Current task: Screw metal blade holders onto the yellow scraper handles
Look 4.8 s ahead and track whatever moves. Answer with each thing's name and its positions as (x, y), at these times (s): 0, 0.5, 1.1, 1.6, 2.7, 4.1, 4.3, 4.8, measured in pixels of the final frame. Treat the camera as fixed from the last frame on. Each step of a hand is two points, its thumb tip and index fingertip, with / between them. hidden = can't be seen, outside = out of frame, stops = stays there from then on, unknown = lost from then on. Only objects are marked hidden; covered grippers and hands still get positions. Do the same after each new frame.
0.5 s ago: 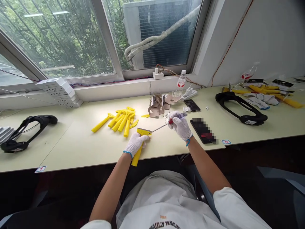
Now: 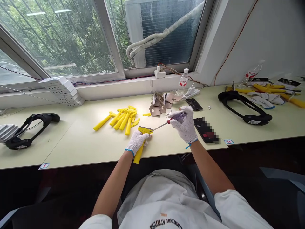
screwdriver with purple and red handle: (169, 122) (172, 124) (173, 125) stops
right hand: (170, 121)/(178, 111) (185, 122)/(179, 117) (181, 122)/(181, 121) (180, 127)/(179, 125) (180, 127)/(177, 126) (179, 127)/(179, 124) stops

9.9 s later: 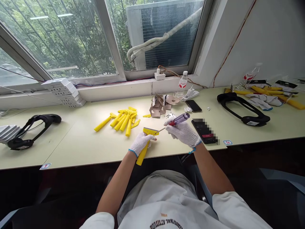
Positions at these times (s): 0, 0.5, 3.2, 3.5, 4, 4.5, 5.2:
screwdriver with purple and red handle: (172, 124) (179, 112) (183, 123) stops
left hand: (154, 137)/(155, 138) (153, 132)/(154, 130) (152, 131)/(151, 131) (154, 135)/(154, 135) (155, 136)/(155, 137) (156, 138)/(156, 138) (157, 141)/(154, 134)
right hand: (166, 126)/(165, 126) (174, 116)/(175, 126) unknown

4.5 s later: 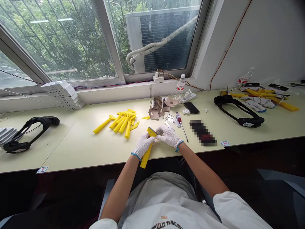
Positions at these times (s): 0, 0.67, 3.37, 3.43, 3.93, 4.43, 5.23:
left hand: (155, 140)/(155, 140) (156, 143)/(153, 136) (153, 136)/(152, 134) (154, 136)/(153, 134) (156, 137)/(155, 136) stops

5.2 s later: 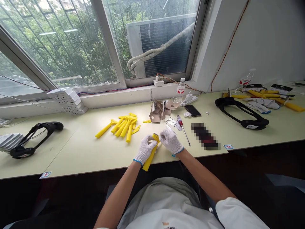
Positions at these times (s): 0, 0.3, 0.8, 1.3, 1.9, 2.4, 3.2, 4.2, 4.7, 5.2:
right hand: (159, 135)/(159, 136) (157, 139)/(156, 140) (155, 140)/(155, 135) (158, 138)/(156, 140) (158, 139)/(156, 141) (159, 139)/(157, 141) (155, 141)/(155, 135) (157, 137)/(159, 137) (173, 125)/(177, 123) unknown

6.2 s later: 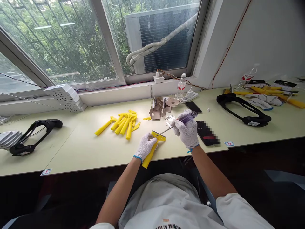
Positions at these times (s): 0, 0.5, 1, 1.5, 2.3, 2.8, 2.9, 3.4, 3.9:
screwdriver with purple and red handle: (177, 124) (176, 124) (175, 123) (171, 125) (173, 127) stops
right hand: (175, 121)/(178, 120) (174, 121)/(176, 120) (173, 121)/(175, 121) (168, 124)/(176, 109) (180, 125)/(182, 119) (184, 126)/(177, 119) (184, 126)/(178, 117) stops

